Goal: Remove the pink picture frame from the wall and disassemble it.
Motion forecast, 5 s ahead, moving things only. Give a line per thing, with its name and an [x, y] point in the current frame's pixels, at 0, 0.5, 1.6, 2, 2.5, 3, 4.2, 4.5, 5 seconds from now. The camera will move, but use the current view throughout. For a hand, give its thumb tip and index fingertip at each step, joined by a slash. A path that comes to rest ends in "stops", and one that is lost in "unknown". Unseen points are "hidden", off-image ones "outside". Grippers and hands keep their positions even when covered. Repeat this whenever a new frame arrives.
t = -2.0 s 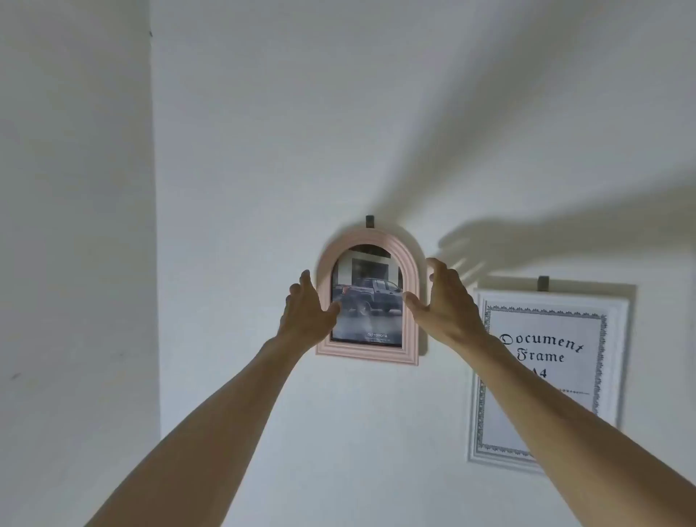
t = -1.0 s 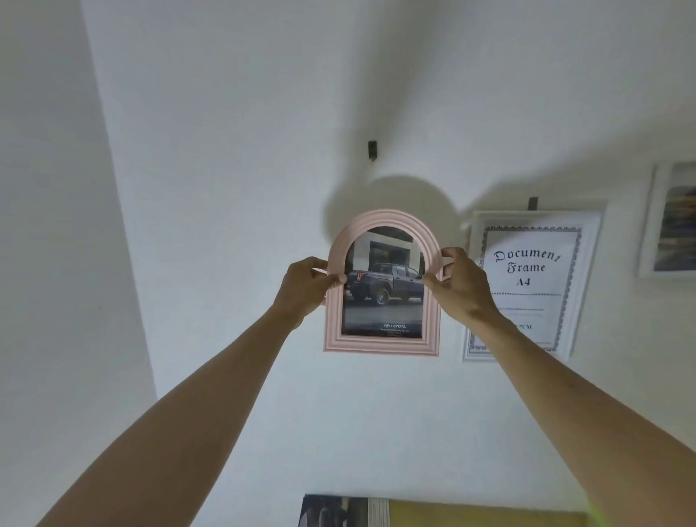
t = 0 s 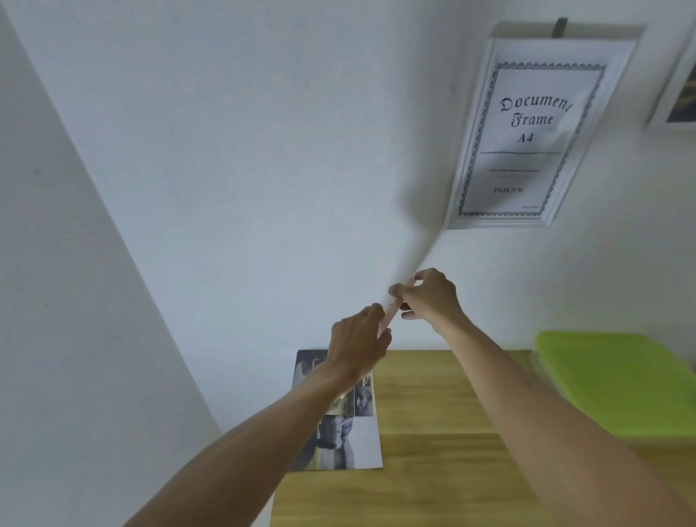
pink arched picture frame: [389, 314] [395, 338] [429, 365] [435, 367] [418, 350] [435, 375] [432, 418] stops
arched dark pickup picture with pale back: hidden hidden hidden hidden hidden [397, 368] [433, 414] [439, 413] [433, 413]
stained brown arched backing board: hidden [392, 339] [424, 367] [430, 369] [415, 348] [436, 368] [508, 409] stops
left hand: [386, 324]/[379, 318] [388, 306]/[366, 279] [398, 340]/[391, 310] [405, 341]/[399, 313] [385, 334]/[365, 317] [404, 381]/[382, 351] [409, 423]/[387, 390] [414, 418]/[393, 388] [406, 418]/[387, 389]
right hand: [393, 290]/[405, 287] [437, 303]/[430, 279] [449, 317]/[431, 299] [451, 304]/[452, 311] [453, 327]/[452, 330] [474, 349]/[469, 351] [529, 416]/[545, 393] [512, 424]/[519, 400] [477, 425]/[472, 409]

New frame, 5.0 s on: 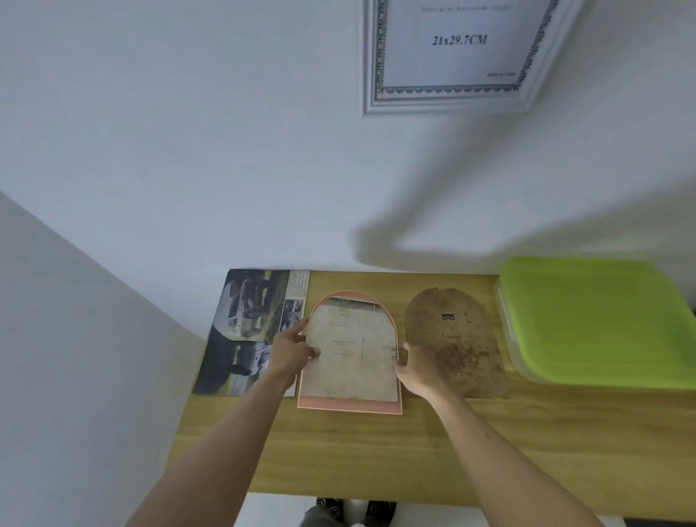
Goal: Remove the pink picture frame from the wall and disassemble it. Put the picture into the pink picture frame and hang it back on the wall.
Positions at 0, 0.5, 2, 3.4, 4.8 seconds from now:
arched dark pickup picture with pale back: [350, 350] [347, 351] [343, 347] [597, 461] [565, 433]
left hand: [317, 354]/[306, 321] [335, 370]/[308, 338] [315, 357]/[310, 326] [545, 467]/[531, 422] [335, 375]/[317, 354]
right hand: [398, 363]/[402, 343] [371, 366]/[394, 342] [378, 356]/[379, 355] [626, 466]/[628, 422] [401, 379]/[398, 354]

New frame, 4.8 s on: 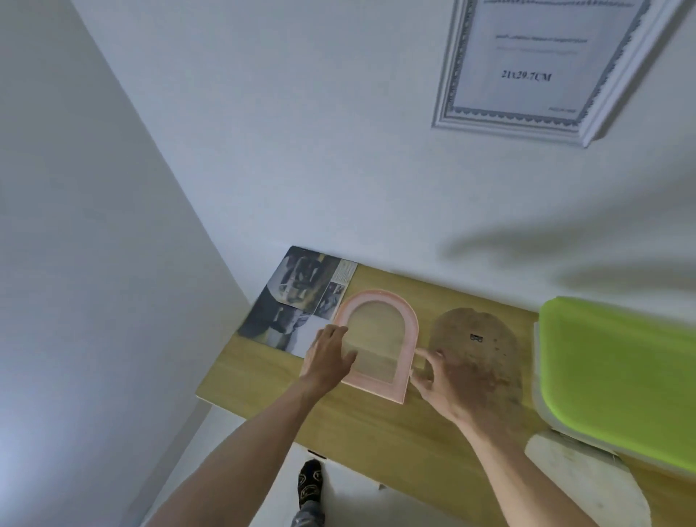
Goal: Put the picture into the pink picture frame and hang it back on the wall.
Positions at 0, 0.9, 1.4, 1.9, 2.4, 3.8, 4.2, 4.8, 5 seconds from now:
arched white car brochure picture: [308, 283] [309, 283] [302, 270] [323, 250] [373, 319] [370, 337] stops
left hand: [355, 351]/[344, 330] [285, 311]/[288, 299] [285, 280]/[286, 276] [295, 230]/[287, 216] [334, 301]/[342, 284] [342, 321]/[343, 313] [383, 320]/[384, 309] [439, 367]/[431, 352] [438, 358]/[429, 338]
right hand: [412, 369]/[416, 349] [305, 307]/[310, 293] [305, 290]/[302, 283] [351, 247]/[352, 231] [400, 332]/[411, 319] [390, 346]/[411, 329] [447, 357]/[474, 344] [479, 389]/[511, 377] [478, 383]/[513, 375]

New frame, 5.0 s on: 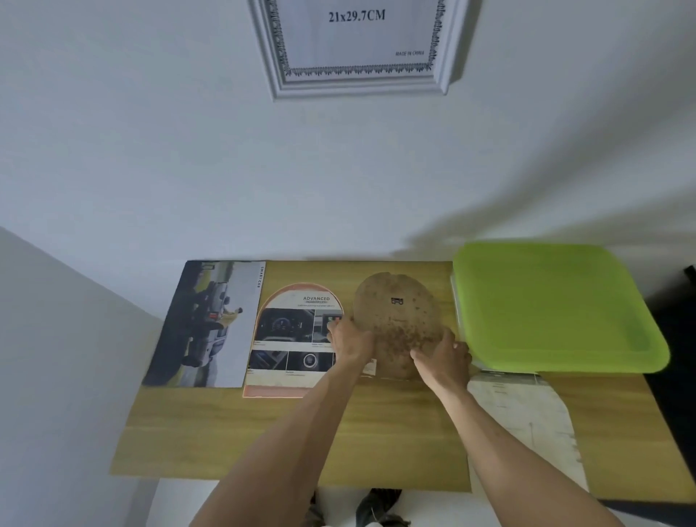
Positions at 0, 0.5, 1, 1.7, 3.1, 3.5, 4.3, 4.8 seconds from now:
pink arched picture frame: [296, 342] [296, 342] [296, 342] [296, 342] [296, 342] [297, 347] [263, 297] [250, 276]
stained brown arched backing board: [398, 327] [316, 319] [298, 338] [294, 344] [299, 345] [298, 345] [275, 294] hidden
arched white car brochure picture: [296, 339] [296, 339] hidden hidden hidden hidden hidden [251, 261]
left hand: [369, 342]/[358, 322] [280, 343]/[280, 315] [248, 362]/[258, 338] [240, 359]/[245, 354] [261, 362]/[282, 302] [258, 348]/[260, 335] [238, 306]/[244, 286] [240, 315]/[218, 259]
right hand: [413, 352]/[444, 331] [352, 350]/[357, 326] [329, 371]/[340, 341] [332, 370]/[341, 371] [328, 372]/[314, 302] [328, 357]/[343, 332] [291, 268]/[313, 255] [298, 241]/[295, 210]

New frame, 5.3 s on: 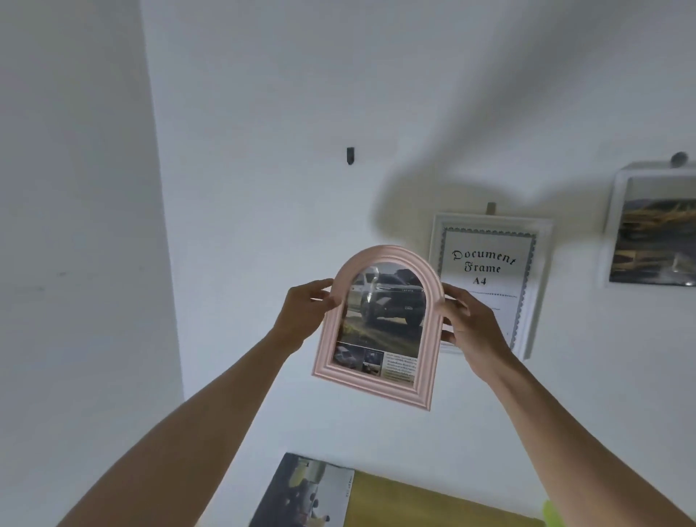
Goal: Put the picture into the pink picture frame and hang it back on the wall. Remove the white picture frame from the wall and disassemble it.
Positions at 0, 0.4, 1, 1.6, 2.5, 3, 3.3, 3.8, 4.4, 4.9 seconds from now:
pink arched picture frame: [381, 326] [346, 239] [342, 220] stops
arched white car brochure picture: [381, 323] [346, 238] [341, 219] stops
white A4 document frame: [484, 285] [484, 285] [484, 285] [484, 285] [484, 285] [481, 284] [484, 283] [454, 330] [382, 447] [402, 471]
left hand: [340, 299]/[338, 281] [319, 220]/[317, 210] [313, 206]/[311, 202] [317, 206]/[310, 194] [411, 214]/[398, 194] [444, 278]/[429, 269] [435, 281]/[434, 268] [408, 328]/[403, 319] [378, 439]/[374, 427] [395, 458]/[384, 424]
right hand: [438, 304]/[433, 287] [385, 220]/[388, 225] [374, 207]/[380, 191] [379, 208]/[385, 194] [500, 202]/[521, 186] [523, 287]/[543, 272] [534, 286]/[539, 271] [502, 330]/[506, 314] [385, 397]/[398, 390] [437, 435]/[431, 409]

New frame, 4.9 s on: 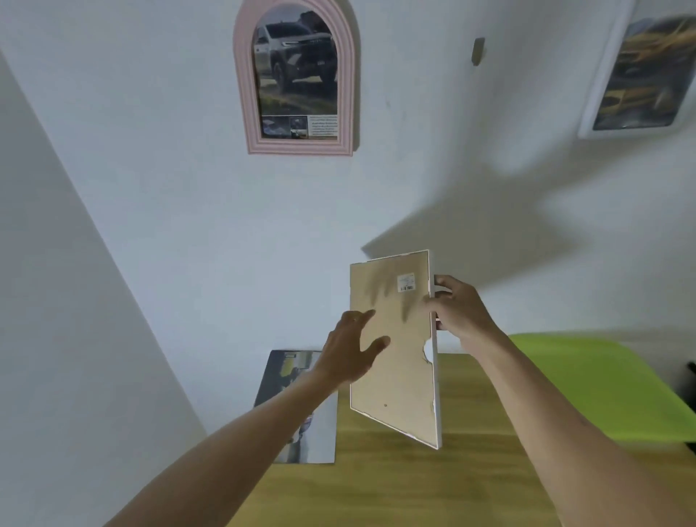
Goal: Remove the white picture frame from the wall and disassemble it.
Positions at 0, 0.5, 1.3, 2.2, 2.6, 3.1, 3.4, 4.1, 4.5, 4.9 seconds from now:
white A4 document frame: [396, 346] [377, 361] [399, 403] [394, 411] [386, 414] stops
brown rectangular backing board: [393, 346] [376, 361] [399, 403] [394, 411] [386, 414] [386, 410] [394, 399] [476, 414] stops
left hand: [389, 336]/[371, 309] [339, 328]/[327, 305] [358, 388]/[354, 367] [359, 400]/[351, 389] [346, 408]/[349, 406] [352, 402]/[346, 404] [358, 397]/[354, 389] [448, 426]/[440, 407] [469, 442]/[453, 418] [468, 449]/[451, 421]
right hand: [427, 309]/[419, 286] [428, 316]/[423, 292] [436, 385]/[435, 371] [428, 407]/[435, 417] [424, 408]/[429, 414] [424, 409]/[424, 417] [428, 395]/[429, 397] [501, 427]/[508, 425] [499, 424]/[506, 409] [501, 428]/[508, 417]

